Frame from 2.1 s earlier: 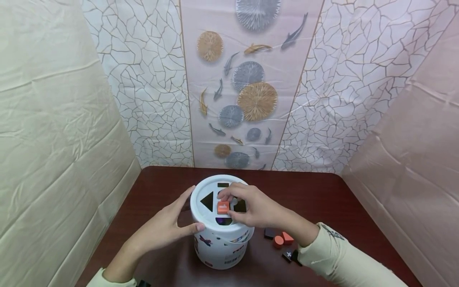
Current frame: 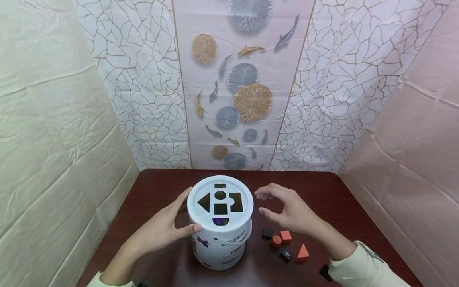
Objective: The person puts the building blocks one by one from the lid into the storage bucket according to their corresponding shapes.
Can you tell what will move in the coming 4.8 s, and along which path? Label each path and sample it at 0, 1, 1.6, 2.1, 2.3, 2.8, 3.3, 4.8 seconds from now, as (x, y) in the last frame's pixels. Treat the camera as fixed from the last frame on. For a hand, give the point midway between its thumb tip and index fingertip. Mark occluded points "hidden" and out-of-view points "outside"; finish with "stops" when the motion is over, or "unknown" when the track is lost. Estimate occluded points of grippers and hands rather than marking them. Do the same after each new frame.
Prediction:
orange triangular block: (303, 253) (303, 253) (303, 253) (302, 252) (303, 249) (301, 243) (298, 242) (265, 203)
right hand: (261, 202) (292, 227) (295, 251) (297, 254) (298, 251) (295, 243) (292, 240) (271, 202)

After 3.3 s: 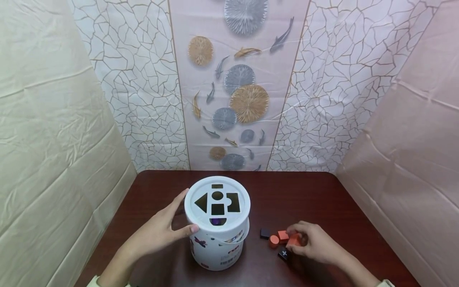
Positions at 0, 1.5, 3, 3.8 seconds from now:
orange triangular block: (295, 241) (261, 202) (217, 195) (201, 200)
right hand: (289, 240) (268, 201) (225, 196) (210, 201)

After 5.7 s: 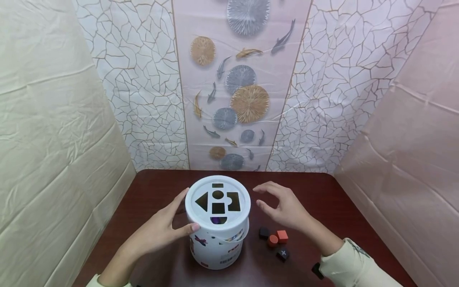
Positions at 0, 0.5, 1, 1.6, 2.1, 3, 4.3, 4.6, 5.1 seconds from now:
orange cylinder block: (273, 241) (273, 241) (273, 241) (274, 238) (274, 229) (273, 205) (233, 196) (224, 196) (218, 191)
right hand: (259, 196) (269, 209) (273, 231) (275, 238) (276, 227) (274, 203) (236, 189) (226, 189) (221, 185)

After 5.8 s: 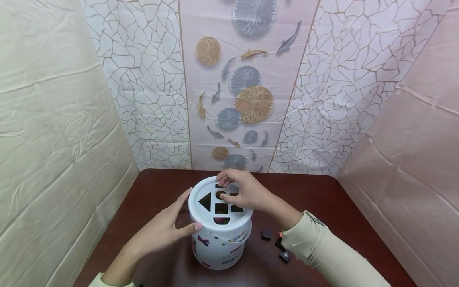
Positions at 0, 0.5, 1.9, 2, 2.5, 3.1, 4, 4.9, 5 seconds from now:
orange cube block: (281, 234) (281, 234) (281, 234) (281, 234) (281, 234) (286, 238) (285, 217) (263, 204) (259, 204)
right hand: (223, 188) (230, 189) (269, 205) (271, 208) (285, 228) (286, 237) (284, 212) (266, 199) (262, 198)

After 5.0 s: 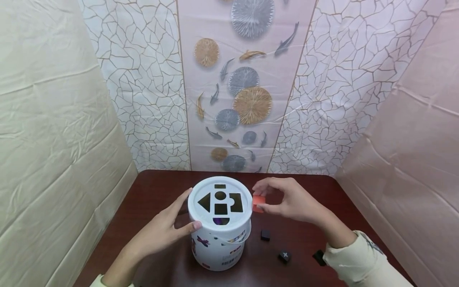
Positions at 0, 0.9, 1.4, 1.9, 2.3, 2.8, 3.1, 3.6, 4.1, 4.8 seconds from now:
orange cube block: (258, 203) (221, 204) (220, 207) hidden hidden hidden hidden hidden hidden hidden
plain dark square block: (265, 235) (265, 235) (265, 235) (265, 235) (265, 235) (265, 235) (265, 235) (265, 235) (265, 234) (269, 219)
right hand: (261, 199) (224, 202) (222, 207) (224, 206) (244, 200) (264, 201) (269, 208) (272, 224) (270, 233) (275, 218)

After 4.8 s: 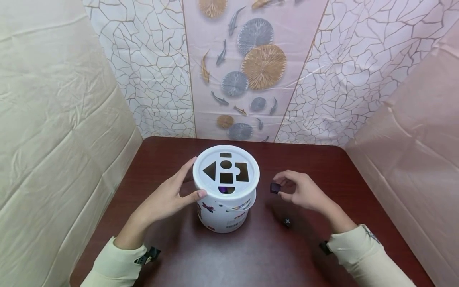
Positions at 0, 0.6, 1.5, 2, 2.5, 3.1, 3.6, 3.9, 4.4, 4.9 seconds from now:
plain dark square block: (275, 188) (274, 171) (230, 175) hidden hidden hidden hidden hidden hidden hidden
right hand: (281, 187) (279, 172) (237, 175) (233, 176) (247, 172) (270, 174) (289, 188) (291, 204) (287, 216) (289, 212)

